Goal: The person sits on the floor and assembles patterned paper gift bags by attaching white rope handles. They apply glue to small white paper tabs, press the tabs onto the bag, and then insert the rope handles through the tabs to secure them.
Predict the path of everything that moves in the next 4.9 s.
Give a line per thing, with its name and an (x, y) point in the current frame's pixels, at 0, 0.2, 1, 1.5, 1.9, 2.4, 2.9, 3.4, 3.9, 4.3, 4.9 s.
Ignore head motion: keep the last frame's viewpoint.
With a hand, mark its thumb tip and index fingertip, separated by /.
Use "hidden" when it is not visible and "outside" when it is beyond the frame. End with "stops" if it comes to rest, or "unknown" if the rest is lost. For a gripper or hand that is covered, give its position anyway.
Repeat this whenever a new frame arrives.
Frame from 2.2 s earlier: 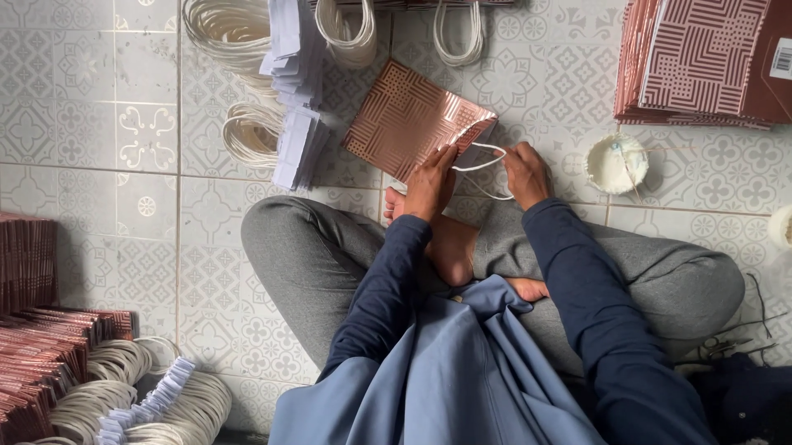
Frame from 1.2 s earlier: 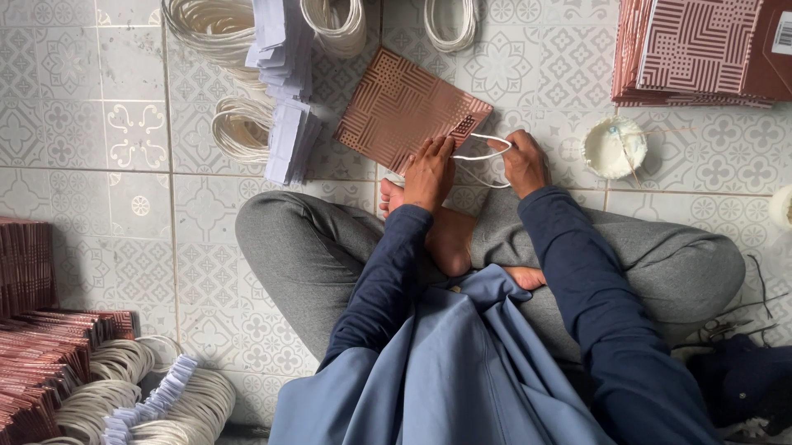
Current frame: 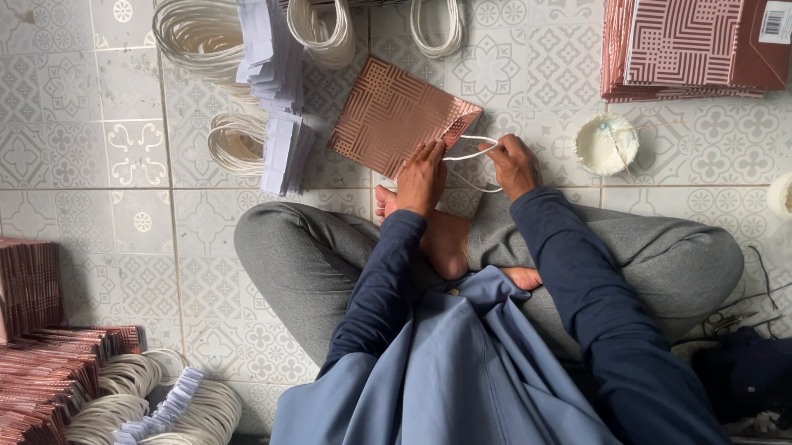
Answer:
left hand: (442, 163)/(445, 143) (443, 165)/(444, 143) (444, 164)/(443, 150) (446, 166)/(442, 150) (468, 174)/(453, 150) (440, 176)/(431, 171) (438, 194)/(431, 186) (440, 188)/(431, 181) stops
right hand: (491, 150)/(480, 149) (492, 152)/(479, 148) (487, 154)/(485, 147) (482, 135)/(471, 114) (415, 139)/(398, 120) (403, 160)/(378, 141) (400, 170)/(377, 149) (405, 166)/(386, 134) (424, 119)/(412, 88) (425, 119)/(416, 86) (404, 169)/(383, 141)

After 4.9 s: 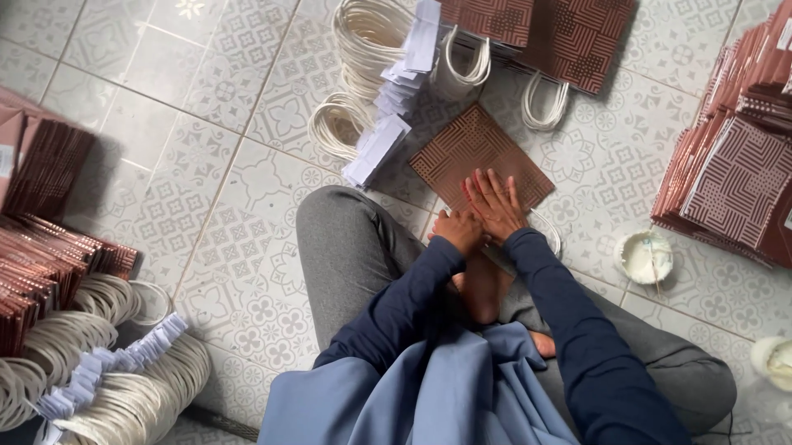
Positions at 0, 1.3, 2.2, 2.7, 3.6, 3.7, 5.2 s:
copper patterned paper gift bag: (480, 167) (471, 163) (475, 168) (580, 112) (570, 19) (573, 19) (573, 33)
patterned paper gift bag with barcode: (742, 188) (742, 188) (742, 188) (742, 188) (742, 188) (742, 188) (779, 194)
left hand: (488, 236)/(475, 228) (519, 241)/(511, 200) (510, 230)/(502, 203) (515, 189)/(507, 176) (546, 74)/(529, 57) (545, 76)/(529, 59) (677, 231)/(696, 199)
right hand: (468, 212)/(464, 181) (492, 187)/(497, 158) (527, 177)/(530, 166) (637, 163)/(649, 157) (599, 64)/(610, 55) (601, 66)/(613, 57) outside

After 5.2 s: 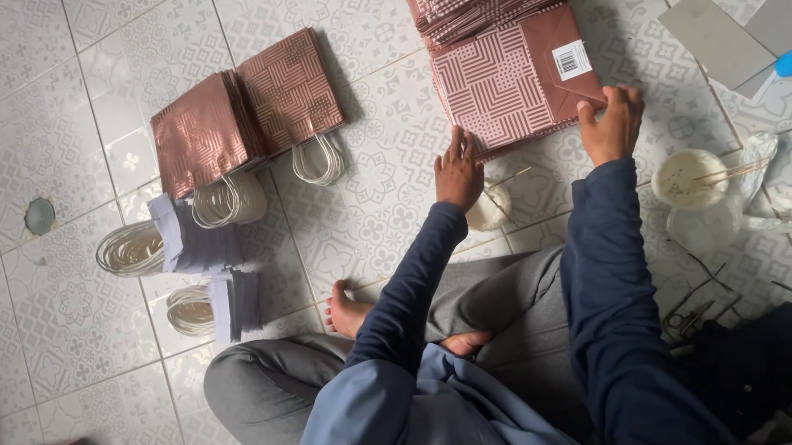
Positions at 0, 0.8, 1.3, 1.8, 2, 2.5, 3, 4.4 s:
patterned paper gift bag with barcode: (517, 80) (437, 125) (314, 255) (307, 245) (312, 238) (319, 238) stops
white rope handle with paper tab: hidden hidden hidden hidden hidden (203, 311) (175, 315) (416, 292)
thin wooden glue stick: (505, 180) (505, 180) (505, 180) (505, 180) (505, 180) (505, 180) (505, 180) (489, 190)
left hand: (483, 167)/(471, 134) (347, 147)/(300, 117) (278, 273)/(271, 278) (266, 271)/(259, 263) (207, 302)/(193, 291) (233, 329)/(206, 327) (201, 335)/(165, 333) (411, 319)/(407, 292)
right hand: (583, 104)/(606, 89) (474, 145)/(480, 98) (290, 220)/(268, 201) (289, 276)/(278, 252) (284, 269)/(271, 254) (223, 300)/(212, 288) (200, 296)/(198, 282) (471, 210)/(471, 195)

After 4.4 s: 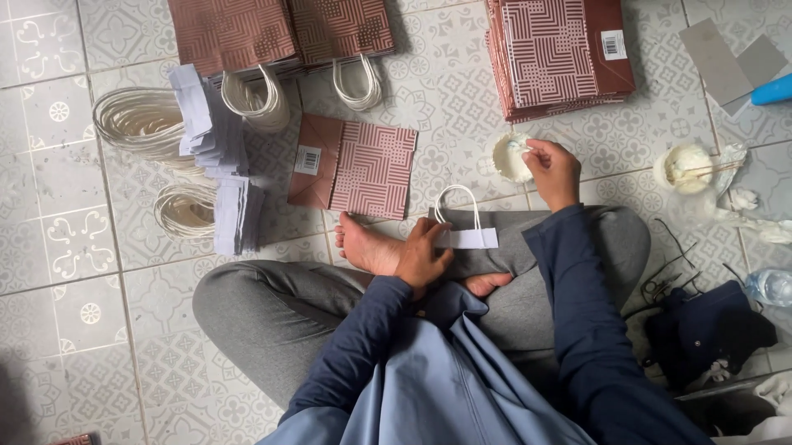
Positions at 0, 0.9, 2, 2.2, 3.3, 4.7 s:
white rope handle with paper tab: (462, 225) (453, 218) (386, 183) (382, 181) (402, 186) (366, 175)
white rope handle with paper tab: hidden (463, 232) (425, 233) stops
thin wooden glue stick: (527, 150) (525, 153) (439, 168) (445, 160) (415, 171) (418, 185)
left hand: (452, 251)/(451, 225) (450, 236)/(445, 224) (381, 191)/(379, 187) (375, 190)/(368, 181) (408, 211)/(401, 185) (356, 191)/(370, 194)
right hand: (524, 156)/(527, 142) (530, 155)/(527, 148) (478, 175)/(475, 169) (497, 170)/(494, 159) (453, 177)/(449, 167) (459, 188)/(455, 182)

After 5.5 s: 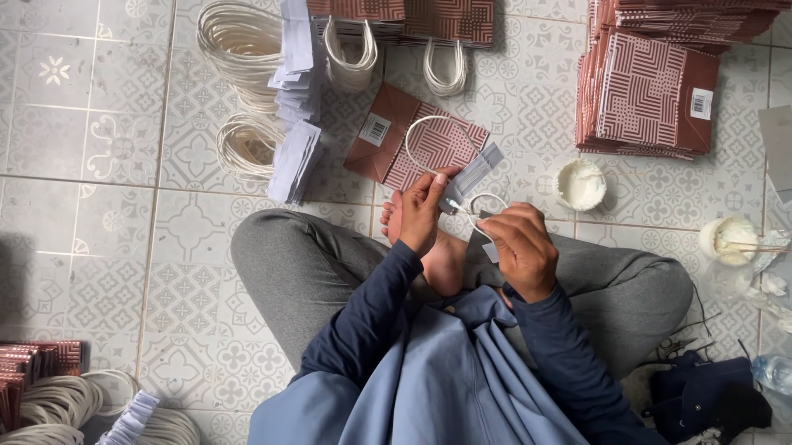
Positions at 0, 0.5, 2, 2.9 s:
thin wooden glue stick: (470, 213) (483, 197) (508, 167) (590, 183)
right hand: (486, 222)/(478, 223) (490, 210)/(480, 211) (525, 185)/(516, 184) (591, 192)/(599, 191)

